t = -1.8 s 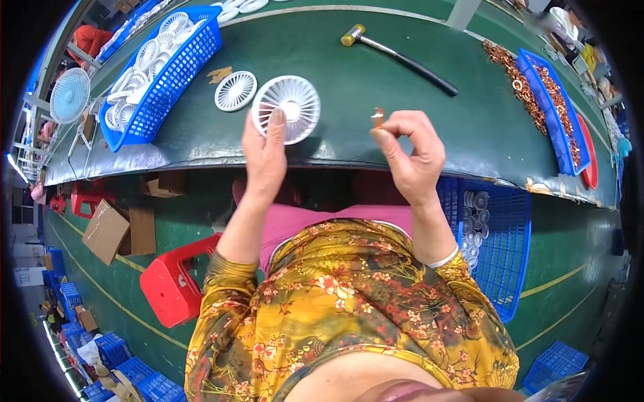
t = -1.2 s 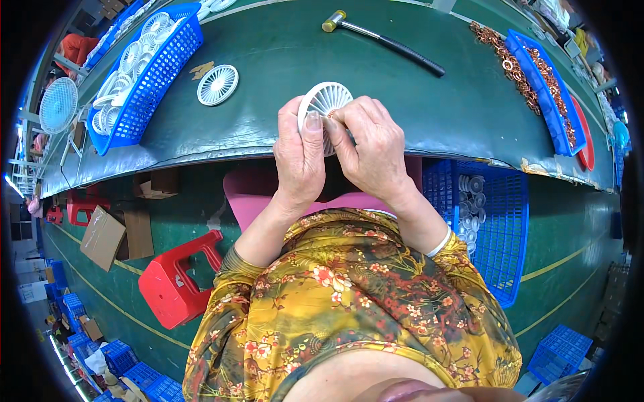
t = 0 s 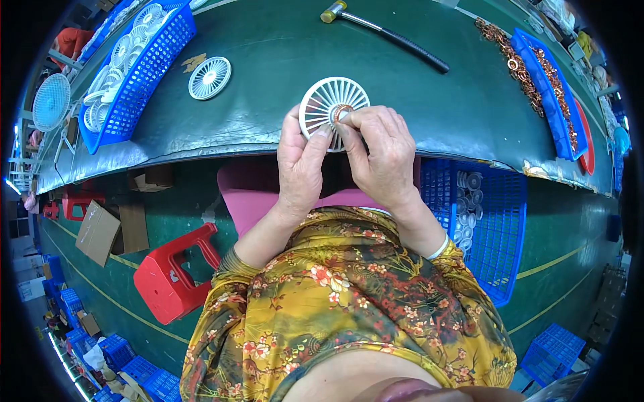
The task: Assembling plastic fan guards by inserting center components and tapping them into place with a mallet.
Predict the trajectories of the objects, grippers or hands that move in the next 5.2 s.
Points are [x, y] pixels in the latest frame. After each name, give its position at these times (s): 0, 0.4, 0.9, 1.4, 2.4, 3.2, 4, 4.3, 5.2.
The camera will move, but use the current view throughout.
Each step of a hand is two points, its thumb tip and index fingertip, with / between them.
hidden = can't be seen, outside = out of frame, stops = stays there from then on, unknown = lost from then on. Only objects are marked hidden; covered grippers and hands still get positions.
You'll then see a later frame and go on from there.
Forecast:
white round fan guard: [334, 114] [334, 115] [364, 144] [375, 109] [402, 115] [411, 145] [412, 128] [414, 116] [409, 137]
small copper ring: [342, 115] [342, 118] [372, 150] [384, 121] [426, 121] hidden hidden hidden hidden
left hand: [322, 127]/[313, 103] [330, 134]/[322, 102] [363, 149]/[356, 119] [378, 121]/[374, 93] [394, 96]/[401, 98] [418, 133]/[416, 119] [413, 117]/[410, 107] [418, 118]/[407, 99] [408, 112]/[412, 114]
right hand: [342, 127]/[348, 122] [342, 132]/[347, 118] [380, 157]/[379, 122] [456, 101]/[462, 78] [419, 136]/[433, 136] [412, 160]/[414, 133] [417, 138]/[420, 115] [429, 115]/[433, 83] [410, 143]/[414, 125]

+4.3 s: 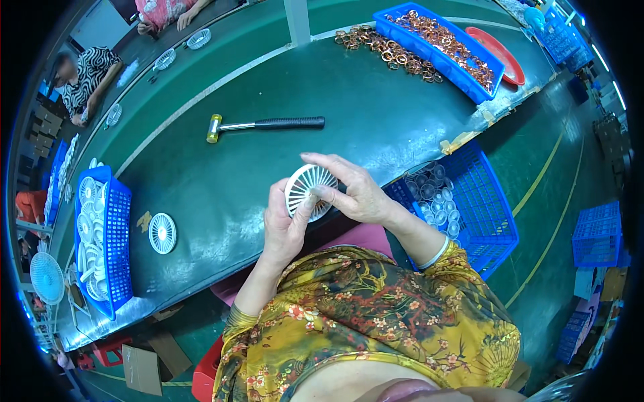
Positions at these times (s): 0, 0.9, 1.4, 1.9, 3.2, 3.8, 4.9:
white round fan guard: [311, 192] [316, 210] [315, 200] [271, 160] [268, 165] stops
white round fan guard: [162, 233] [162, 233] [162, 233] [162, 233] [241, 217] [267, 253] [214, 198]
small copper ring: hidden hidden hidden hidden [244, 212] [262, 251] hidden
left hand: [311, 196]/[298, 182] [300, 198]/[310, 189] [317, 207]/[302, 186] [287, 182]/[276, 159] [216, 216]/[230, 200] [243, 240]/[261, 222] [225, 208]/[218, 192]
right hand: [317, 189]/[308, 159] [317, 219]/[312, 203] [323, 197]/[309, 165] [423, 72]/[430, 73] [259, 220]/[253, 219] [282, 260]/[268, 250] [413, 82]/[416, 79]

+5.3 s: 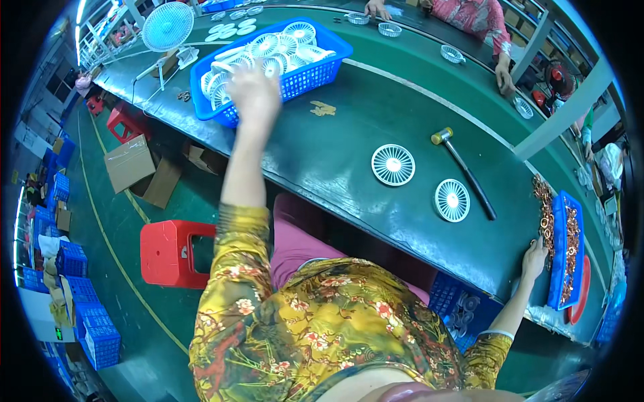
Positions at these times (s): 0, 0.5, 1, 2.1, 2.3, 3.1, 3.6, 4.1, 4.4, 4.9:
white round fan guard: hidden [201, 54] [404, 185] [410, 241] [407, 239] [361, 151] stops
white round fan guard: hidden hidden hidden hidden hidden hidden [228, 84] [296, 135] [297, 133] [431, 204]
small copper ring: hidden hidden [480, 231] [435, 249] [432, 252] hidden hidden hidden hidden hidden
small copper ring: hidden hidden hidden hidden hidden hidden hidden [519, 248] [492, 222] [442, 218]
left hand: [280, 72]/[262, 68] [215, 60]/[207, 65] [394, 183]/[394, 164] [432, 246]/[439, 222] [430, 242]/[434, 217] [314, 108]/[298, 88] [238, 76]/[228, 82] [281, 142]/[274, 121] [294, 142]/[290, 134] [413, 192]/[419, 177]
right hand: [534, 242]/[541, 237] [522, 242]/[524, 243] [470, 240]/[481, 239] [429, 262]/[440, 247] [436, 263]/[446, 241] [537, 231]/[536, 240] [535, 236]/[539, 242] [516, 246]/[519, 246] [485, 230]/[488, 226] [434, 227]/[445, 229]

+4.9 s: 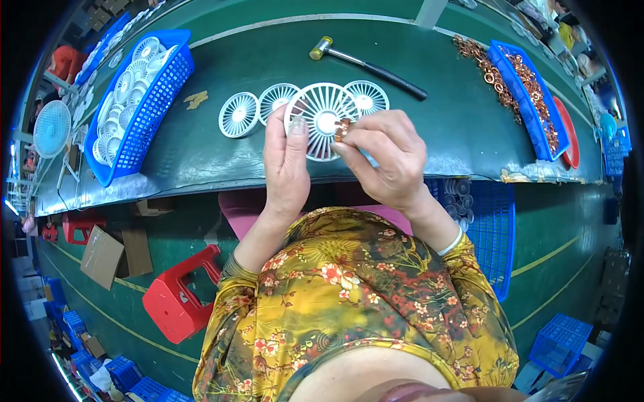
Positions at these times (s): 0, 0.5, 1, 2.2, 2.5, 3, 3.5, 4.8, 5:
white round fan guard: [322, 122] [329, 122] [338, 151] [201, 111] [208, 120] stops
white round fan guard: hidden hidden hidden hidden hidden [104, 144] [372, 128] [378, 164] [401, 162]
small copper ring: hidden hidden hidden hidden hidden [477, 90] [390, 135] [370, 168] hidden
left hand: [296, 122]/[298, 103] [329, 141]/[313, 124] [329, 149]/[320, 121] [212, 123]/[200, 110] [187, 114]/[173, 105] [105, 124]/[103, 125] [337, 116]/[361, 107] [364, 162]/[369, 129] [391, 162]/[390, 134]
right hand: [341, 143]/[351, 139] [333, 135]/[342, 130] [343, 163]/[329, 139] [496, 102]/[498, 100] [502, 111]/[504, 111] [474, 97]/[478, 95] [383, 137]/[397, 133] [377, 177]/[375, 153] [402, 169]/[397, 149]

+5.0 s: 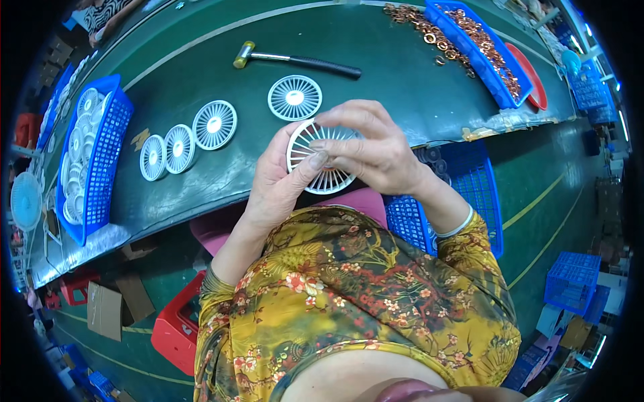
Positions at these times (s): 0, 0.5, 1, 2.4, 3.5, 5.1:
white round fan guard: [323, 156] [328, 94] [305, 94] stops
white round fan guard: hidden hidden hidden [259, 121] [313, 120] [370, 130]
left hand: [322, 155]/[318, 125] [345, 113]/[346, 90] [90, 155]/[81, 160] [247, 132]/[249, 117] [292, 116]/[299, 108] [363, 145]/[365, 126]
right hand: [338, 158]/[326, 140] [433, 59]/[441, 63] [425, 54]/[431, 57] [270, 135]/[272, 132] [319, 122]/[314, 106] [385, 46]/[390, 45]

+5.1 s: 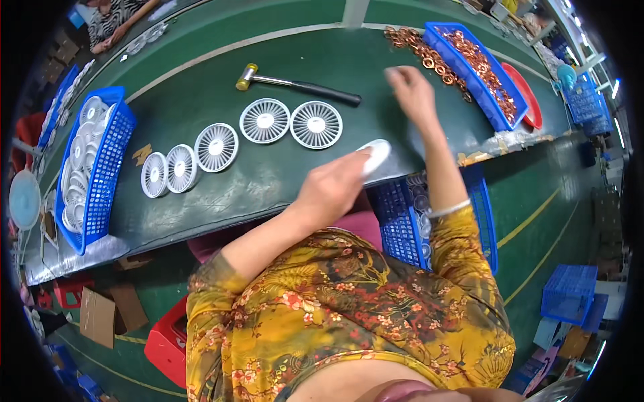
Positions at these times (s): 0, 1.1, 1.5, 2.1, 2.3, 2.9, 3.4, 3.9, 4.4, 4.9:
white round fan guard: [371, 159] [359, 126] stops
white round fan guard: hidden [79, 196] [80, 207] [226, 153] [238, 151] [242, 167] [248, 159] [260, 185] [265, 205] [164, 162]
small copper ring: hidden hidden hidden [242, 173] [252, 160] [246, 165] [259, 154] hidden hidden hidden
left hand: [363, 173]/[366, 156] [95, 189]/[87, 188] [92, 213]/[86, 200] [197, 166]/[206, 141] [231, 182]/[245, 162] [241, 183]/[224, 161] [252, 174]/[234, 164] [254, 189]/[247, 155] [276, 225]/[251, 192] [176, 180]/[159, 172]
right hand: [389, 74]/[393, 74] [409, 64]/[414, 66] [405, 70]/[412, 71] [248, 176]/[248, 168] [253, 174]/[255, 165] [253, 175]/[252, 170] [264, 167]/[265, 162] [267, 190]/[253, 174] [276, 212]/[262, 164] [290, 110]/[293, 89]

